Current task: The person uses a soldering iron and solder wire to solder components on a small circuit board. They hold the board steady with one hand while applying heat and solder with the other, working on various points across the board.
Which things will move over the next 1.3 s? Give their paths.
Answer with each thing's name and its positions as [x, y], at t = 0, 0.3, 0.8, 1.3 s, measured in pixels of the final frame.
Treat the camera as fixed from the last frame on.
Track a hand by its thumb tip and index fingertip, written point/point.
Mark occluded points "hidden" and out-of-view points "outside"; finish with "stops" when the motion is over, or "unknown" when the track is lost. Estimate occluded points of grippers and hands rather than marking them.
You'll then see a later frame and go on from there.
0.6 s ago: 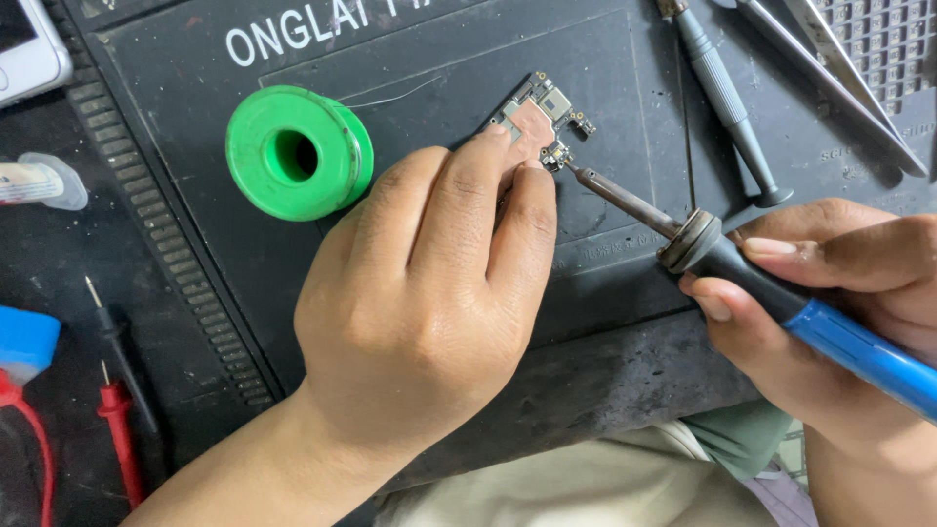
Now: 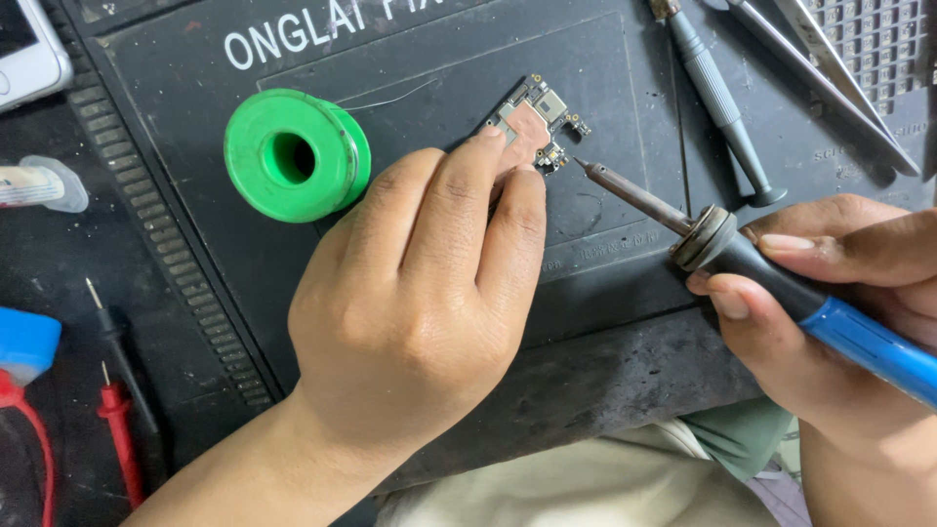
soldering iron with blue and black handle: [776, 283] [836, 267] [910, 176] outside
left hand: [508, 143]/[515, 191] [499, 174]/[519, 199] [330, 287]/[301, 305] [262, 408]/[224, 414]
right hand: [728, 284]/[786, 249] [772, 234]/[755, 270] [879, 127]/[901, 135] outside

